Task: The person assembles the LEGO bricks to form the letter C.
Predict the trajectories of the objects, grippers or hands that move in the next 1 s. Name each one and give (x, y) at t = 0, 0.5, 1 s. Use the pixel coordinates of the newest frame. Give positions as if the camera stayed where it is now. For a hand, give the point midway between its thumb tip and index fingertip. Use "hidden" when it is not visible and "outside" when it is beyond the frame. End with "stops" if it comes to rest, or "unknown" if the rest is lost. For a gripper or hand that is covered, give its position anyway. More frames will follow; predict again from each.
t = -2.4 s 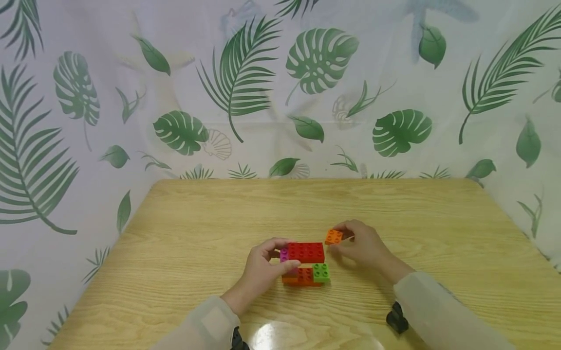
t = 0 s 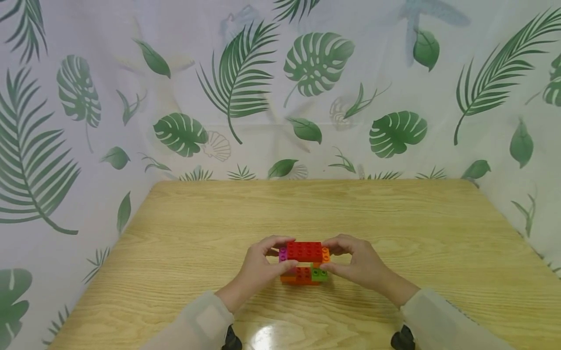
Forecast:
left hand: (304, 244) (295, 253) (293, 257)

